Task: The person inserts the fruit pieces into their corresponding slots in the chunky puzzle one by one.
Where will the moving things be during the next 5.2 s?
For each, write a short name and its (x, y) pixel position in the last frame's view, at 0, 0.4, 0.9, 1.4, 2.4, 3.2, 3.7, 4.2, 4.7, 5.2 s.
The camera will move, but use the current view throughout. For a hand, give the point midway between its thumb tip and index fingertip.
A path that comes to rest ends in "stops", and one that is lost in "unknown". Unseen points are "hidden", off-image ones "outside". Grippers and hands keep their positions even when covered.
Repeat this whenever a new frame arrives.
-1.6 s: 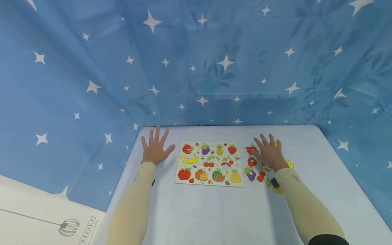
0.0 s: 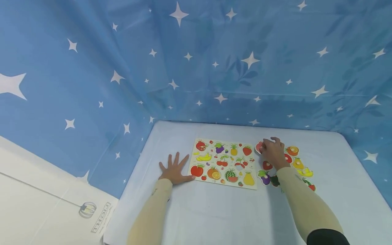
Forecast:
red pomegranate puzzle piece: (260, 148) (242, 142) (211, 140) (200, 145) stops
right hand: (265, 149) (246, 140) (214, 138) (202, 145) (211, 136) (252, 136) (272, 146) (270, 165) (266, 173) (270, 170)

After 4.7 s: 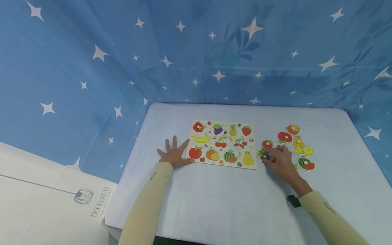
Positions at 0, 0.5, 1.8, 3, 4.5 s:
purple eggplant puzzle piece: (265, 157) (265, 156) (228, 129) (216, 129) (218, 128)
right hand: (266, 155) (270, 152) (235, 126) (222, 127) (243, 116)

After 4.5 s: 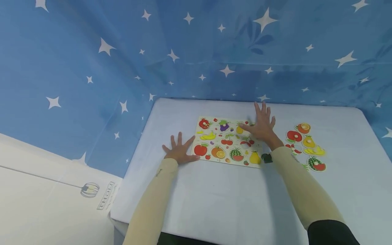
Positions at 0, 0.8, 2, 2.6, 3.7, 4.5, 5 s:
pineapple puzzle piece: (303, 172) (303, 172) (303, 172) (303, 172) (300, 160) (270, 143) (253, 132)
right hand: (251, 113) (303, 122) (313, 169) (308, 167) (307, 155) (273, 136) (256, 126)

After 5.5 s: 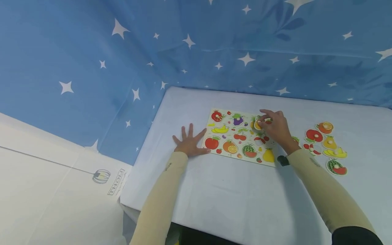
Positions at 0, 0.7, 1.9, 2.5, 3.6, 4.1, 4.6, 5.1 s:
right hand: (263, 116) (257, 117) (294, 114) (330, 126) (322, 137) (301, 139) (299, 137) (302, 135)

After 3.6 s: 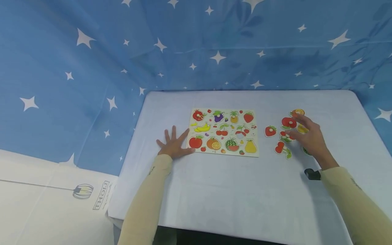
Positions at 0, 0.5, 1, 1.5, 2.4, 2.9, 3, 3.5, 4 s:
red strawberry puzzle piece: (270, 131) (270, 131) (269, 131) (270, 129) (255, 117) (249, 117) stops
right hand: (295, 121) (277, 126) (276, 124) (278, 122) (262, 111) (255, 111) (254, 111) (253, 112) (256, 104)

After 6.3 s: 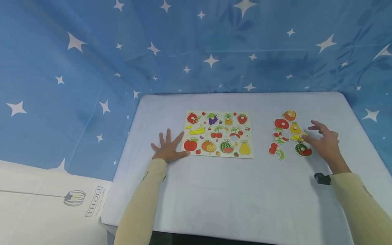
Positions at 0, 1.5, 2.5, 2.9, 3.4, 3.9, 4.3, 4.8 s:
yellow banana puzzle piece: (298, 137) (295, 133) (261, 125) (244, 123) (225, 123) (205, 126) (195, 131) (194, 131)
right hand: (314, 128) (303, 128) (264, 120) (248, 119) (229, 118) (210, 122) (200, 125) (198, 127)

